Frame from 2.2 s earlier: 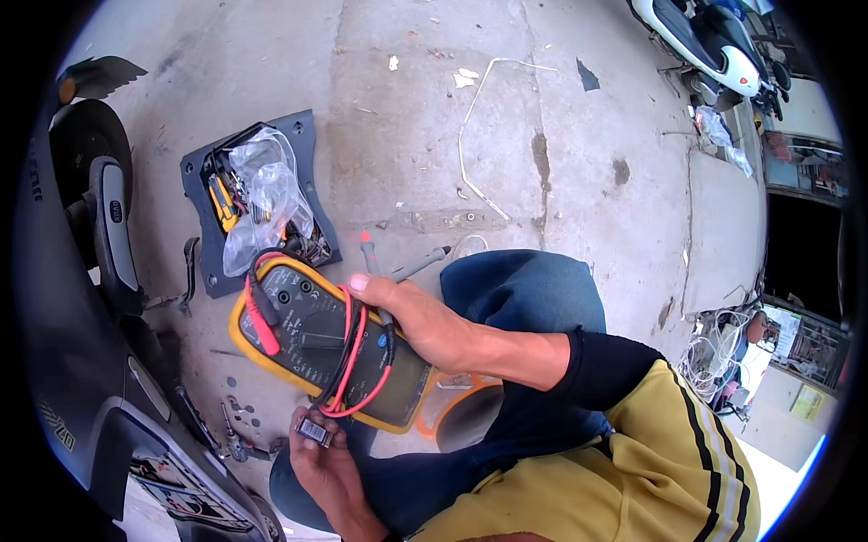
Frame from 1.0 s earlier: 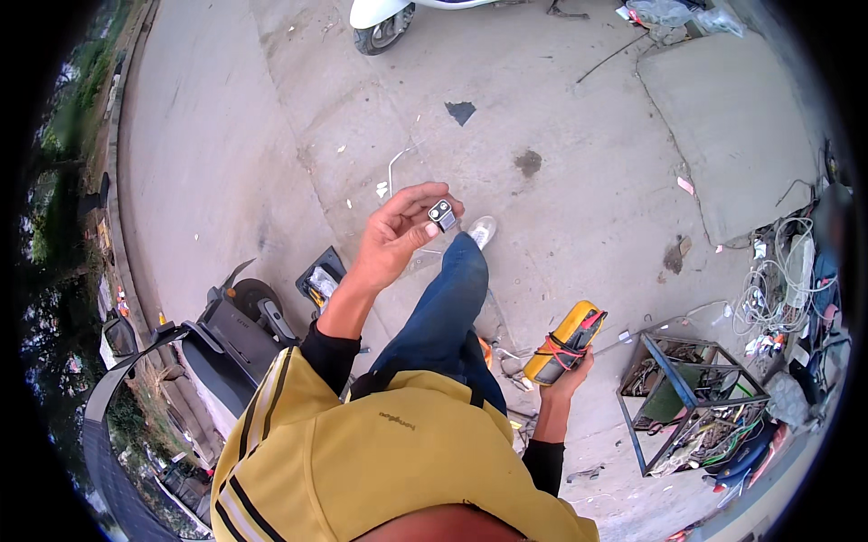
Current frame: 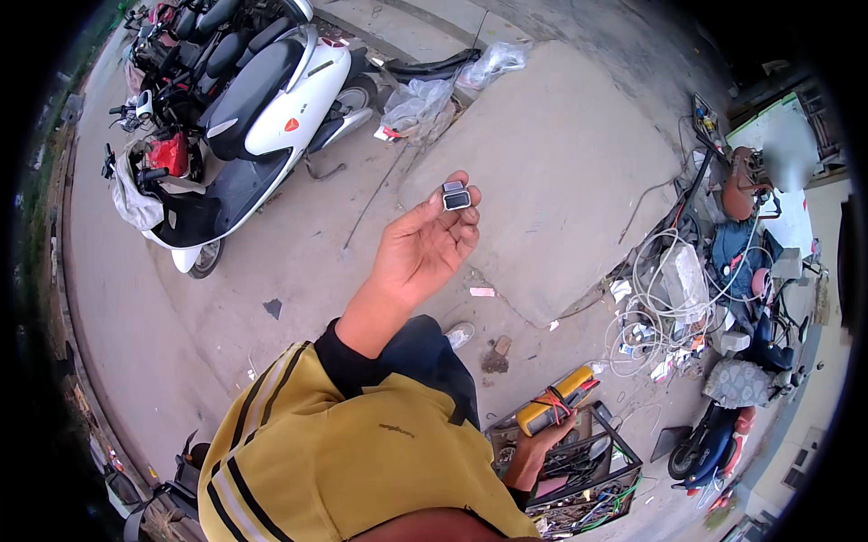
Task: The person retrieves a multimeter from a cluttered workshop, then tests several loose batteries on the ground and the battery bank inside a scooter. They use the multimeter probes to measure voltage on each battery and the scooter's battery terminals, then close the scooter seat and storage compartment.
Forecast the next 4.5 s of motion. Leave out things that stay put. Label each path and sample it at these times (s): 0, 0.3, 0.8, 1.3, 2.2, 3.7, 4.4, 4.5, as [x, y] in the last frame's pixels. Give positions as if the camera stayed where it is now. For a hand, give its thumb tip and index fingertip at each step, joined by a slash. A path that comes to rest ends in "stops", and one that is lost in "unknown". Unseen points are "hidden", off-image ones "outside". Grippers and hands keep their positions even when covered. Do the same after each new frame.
yellow multimeter with leads: [557, 400] [613, 282] [654, 165] [690, 88] [683, 14] outside outside outside
small 9V battery: [456, 195] [522, 74] outside outside outside outside outside outside
left hand: [436, 199]/[464, 177] [506, 67]/[522, 64] outside outside outside outside outside outside
right hand: [578, 411]/[562, 392] [640, 279]/[618, 266] [683, 158]/[659, 152] [711, 82]/[691, 81] [696, 8]/[682, 12] outside outside outside

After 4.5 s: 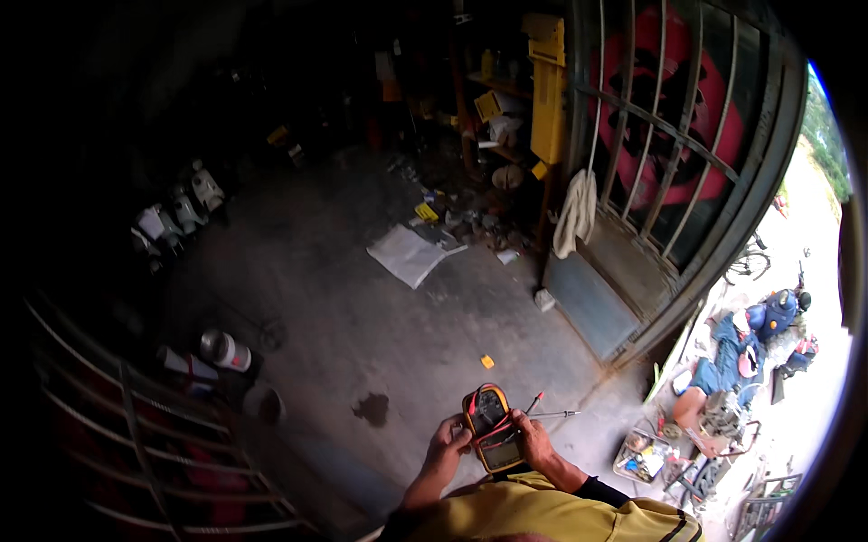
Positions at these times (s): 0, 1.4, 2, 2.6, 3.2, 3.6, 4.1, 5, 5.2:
yellow multimeter with leads: [494, 428] [457, 137] [488, 82] [506, 86] [498, 72] stops
left hand: [465, 430]/[466, 420] [456, 139]/[458, 140] [491, 81]/[491, 83] [512, 82]/[507, 83] [495, 76]/[492, 72] [493, 84]/[491, 81] [491, 85]/[493, 79] [494, 26]/[493, 23] [531, 7]/[533, 6]
right hand: [518, 413]/[503, 429] [480, 137]/[462, 149] [554, 213]/[550, 219] [502, 238]/[498, 238] [504, 213]/[501, 214] [506, 210]/[503, 212] [506, 201]/[503, 205] [529, 168]/[529, 173] [532, 166]/[533, 172]

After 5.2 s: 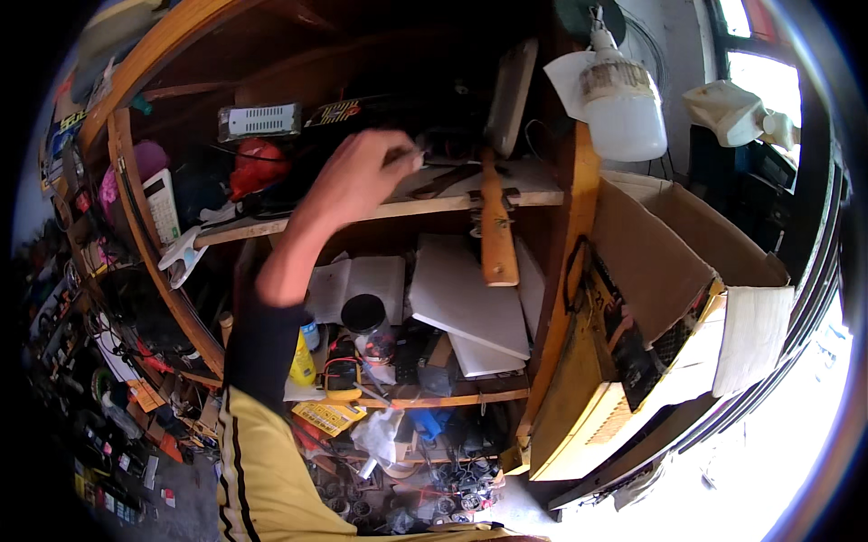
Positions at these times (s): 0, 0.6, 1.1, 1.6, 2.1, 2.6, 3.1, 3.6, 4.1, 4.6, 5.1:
blue and red cardboard box: hidden hidden hidden hidden [361, 73] [386, 442] [444, 446] [497, 442] [505, 443] [495, 456] [526, 410]
blue multimeter with leads: hidden hidden hidden hidden hidden hidden hidden hidden hidden [415, 515] [359, 499]
left hand: [413, 163]/[407, 158] [425, 131]/[406, 125] [435, 138]/[425, 123] [400, 109]/[391, 102] [314, 73]/[322, 77] [322, 459]/[315, 424] [368, 480]/[384, 464] [416, 485]/[396, 464] [395, 493]/[395, 481] [410, 541]/[399, 490] [335, 525]/[369, 496]
right hand: [507, 475]/[510, 477] [523, 476]/[526, 478] [529, 480]/[532, 481] [534, 496]/[537, 498] [545, 512]/[555, 502] [454, 464]/[433, 397] [426, 448]/[451, 396] [510, 408]/[486, 395] [522, 410]/[490, 394] [509, 423]/[476, 409] [543, 404]/[523, 390]

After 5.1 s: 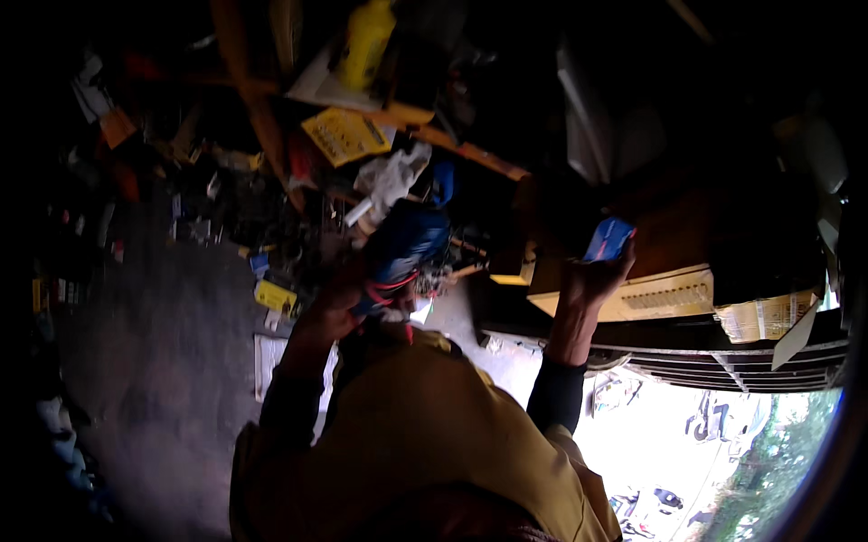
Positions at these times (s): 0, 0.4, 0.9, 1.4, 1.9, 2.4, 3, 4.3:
blue and red cardboard box: [586, 236] [631, 128] outside hidden hidden hidden hidden hidden
blue multimeter with leads: [401, 255] [344, 225] [410, 250] [566, 383] [597, 490] [623, 514] [656, 518] [688, 530]
left hand: [365, 287]/[406, 253] [297, 249]/[351, 244] [379, 295]/[402, 259] [538, 385]/[550, 356] [547, 491]/[553, 487] [586, 443]/[607, 438] [649, 501]/[655, 500] [689, 464]/[692, 465]
right hand: [631, 245]/[616, 218] [689, 300]/[675, 159] [492, 218]/[545, 173] [588, 389]/[566, 360] [601, 498]/[596, 477] [627, 524]/[631, 507] [659, 527]/[661, 517] [686, 537]/[691, 532]

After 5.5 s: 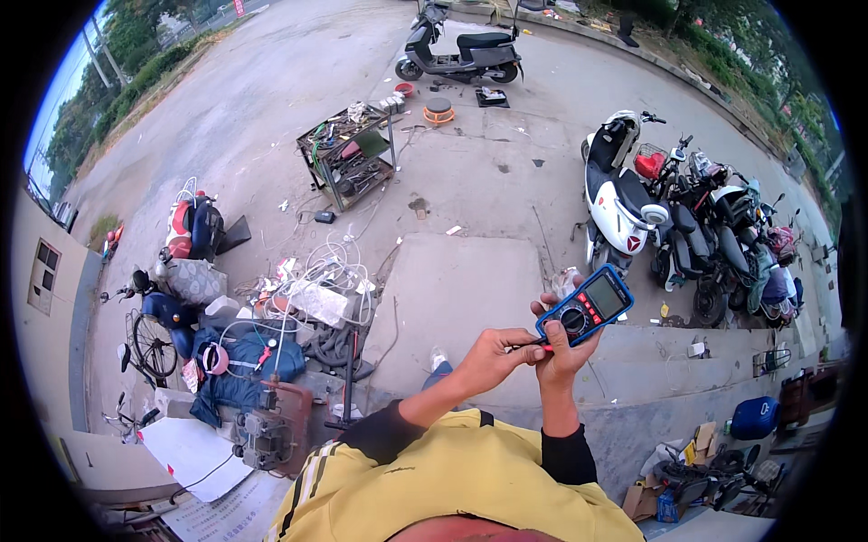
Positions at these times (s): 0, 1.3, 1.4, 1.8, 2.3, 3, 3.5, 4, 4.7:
blue multimeter with leads: [585, 309] [579, 89] [569, 85] [564, 64] [564, 56] [578, 51] [542, 27] [497, 34] [481, 26]
left hand: [541, 351]/[542, 353] [513, 208]/[504, 206] [506, 206]/[499, 201] [497, 173]/[486, 174] [509, 148]/[504, 145] [492, 126]/[489, 128] [483, 110]/[477, 110] [493, 39]/[489, 36] [484, 28]/[481, 26]
right hand: [553, 318]/[592, 284] [572, 94]/[578, 83] [564, 89]/[570, 78] [559, 67]/[561, 59] [561, 58]/[566, 51] [574, 51]/[581, 46] [540, 28]/[539, 25] [504, 31]/[493, 32] [487, 25]/[478, 26]

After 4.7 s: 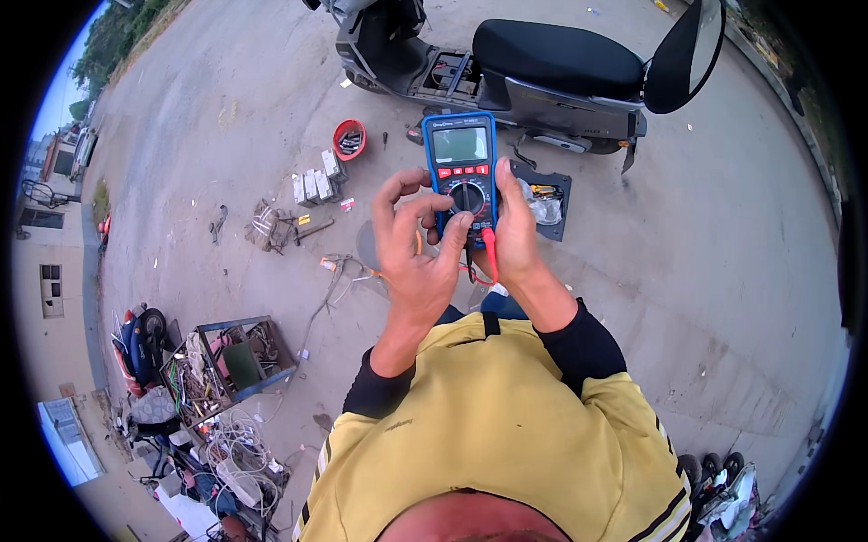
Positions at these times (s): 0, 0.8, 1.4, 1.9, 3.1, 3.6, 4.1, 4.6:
blue multimeter with leads: [461, 180] [532, 136] [467, 137] [432, 153] [422, 156] [421, 156] [428, 154] [397, 163]
left hand: [468, 217]/[448, 202] [519, 177]/[502, 151] [455, 180]/[433, 156] [434, 195]/[411, 178] [416, 192]/[414, 180] [416, 189]/[417, 180] [436, 215]/[389, 153] [425, 221]/[404, 173]
right hand: [514, 158]/[442, 171] [584, 132]/[509, 120] [522, 125]/[447, 122] [489, 132]/[411, 138] [473, 138]/[408, 147] [473, 135]/[410, 146] [480, 133]/[412, 126] [442, 148]/[395, 145]

